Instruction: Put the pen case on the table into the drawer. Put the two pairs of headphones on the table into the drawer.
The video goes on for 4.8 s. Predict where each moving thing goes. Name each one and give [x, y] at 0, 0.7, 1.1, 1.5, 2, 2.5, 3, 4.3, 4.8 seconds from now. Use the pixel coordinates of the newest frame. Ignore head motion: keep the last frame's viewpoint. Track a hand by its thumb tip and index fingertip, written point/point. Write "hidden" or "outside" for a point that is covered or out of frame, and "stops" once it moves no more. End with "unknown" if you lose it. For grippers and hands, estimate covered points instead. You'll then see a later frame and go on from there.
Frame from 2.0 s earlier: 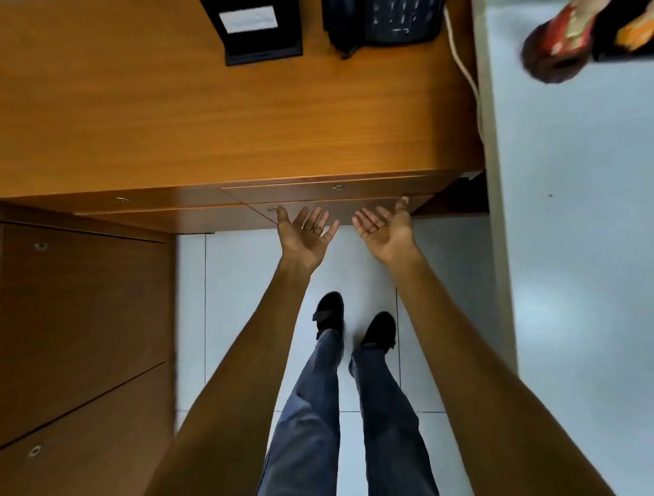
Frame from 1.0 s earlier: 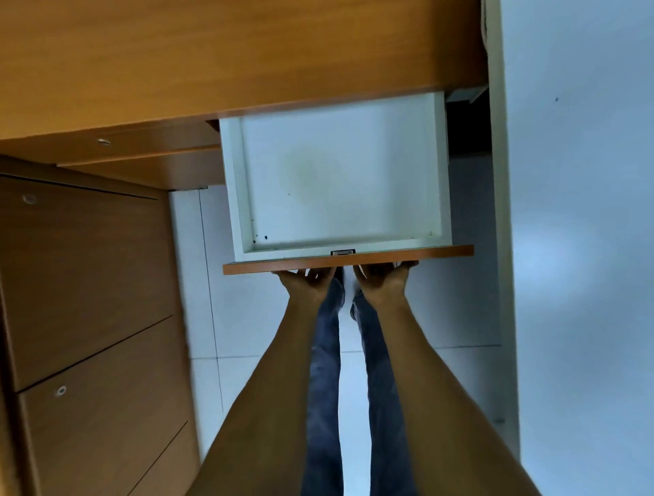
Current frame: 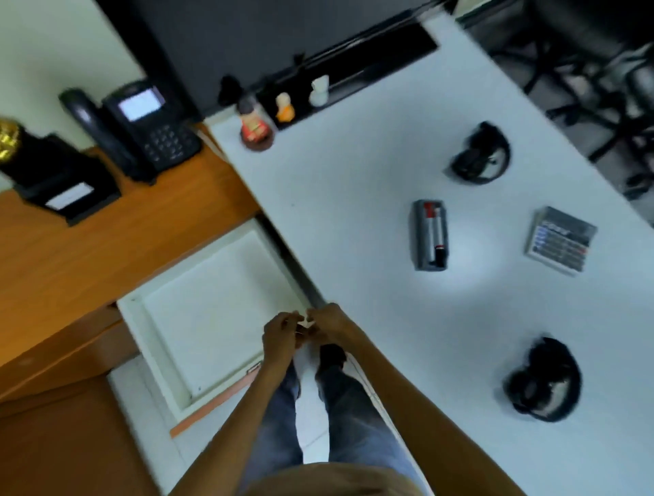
gray pen case with markers: [431, 235] [428, 228] [391, 234] [260, 251] [171, 320] [164, 321] [171, 322] stops
black headphones: [545, 380] [545, 380] [545, 380] [545, 380] [545, 380] [545, 380] [545, 380] [470, 307] [247, 312]
left hand: [296, 322]/[304, 326] [398, 252]/[397, 247] [349, 252]/[355, 249] [214, 283]/[220, 278] [131, 341]/[136, 335] [144, 332]/[151, 332] [284, 309]/[289, 309] [465, 275]/[451, 271] [192, 316]/[218, 330]
right hand: [306, 313]/[307, 322] [412, 242]/[444, 226] [369, 248]/[394, 235] [238, 277]/[257, 253] [154, 338]/[179, 314] [169, 333]/[185, 310] [313, 299]/[310, 290] [473, 338]/[488, 333] [276, 315]/[281, 305]

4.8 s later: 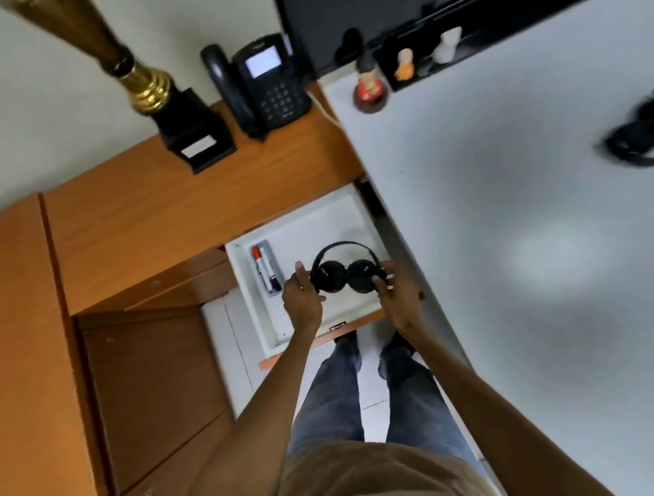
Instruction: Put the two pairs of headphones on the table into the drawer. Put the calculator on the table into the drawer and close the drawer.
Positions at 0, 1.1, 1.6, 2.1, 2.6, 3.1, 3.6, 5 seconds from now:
black headphones: [346, 270] [301, 307] stops
black headphones: [634, 138] [634, 138] [634, 138] outside [455, 171] [352, 279] [362, 278] [466, 277]
left hand: [299, 263]/[317, 281] [381, 225]/[378, 244] [641, 125]/[630, 106] outside [420, 162]/[418, 161] [323, 295]/[330, 300] [338, 299]/[344, 308] outside
right hand: [376, 278]/[381, 269] [428, 253]/[418, 245] [616, 164]/[619, 176] [626, 142]/[616, 162] [486, 197]/[491, 189] [378, 277]/[378, 273] [399, 291]/[389, 276] outside

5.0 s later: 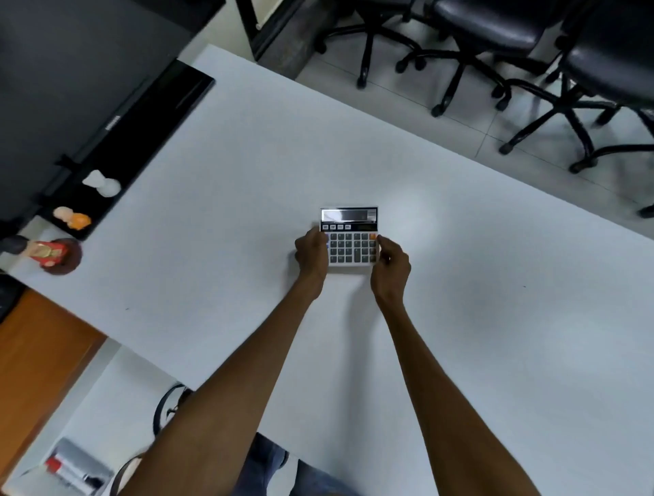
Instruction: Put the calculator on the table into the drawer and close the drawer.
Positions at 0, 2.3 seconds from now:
white drawer with wooden front: [112, 430] [89, 415]
left hand: [325, 235]/[332, 244] [62, 483]/[84, 461]
right hand: [387, 264]/[374, 243] [127, 389]/[135, 394]

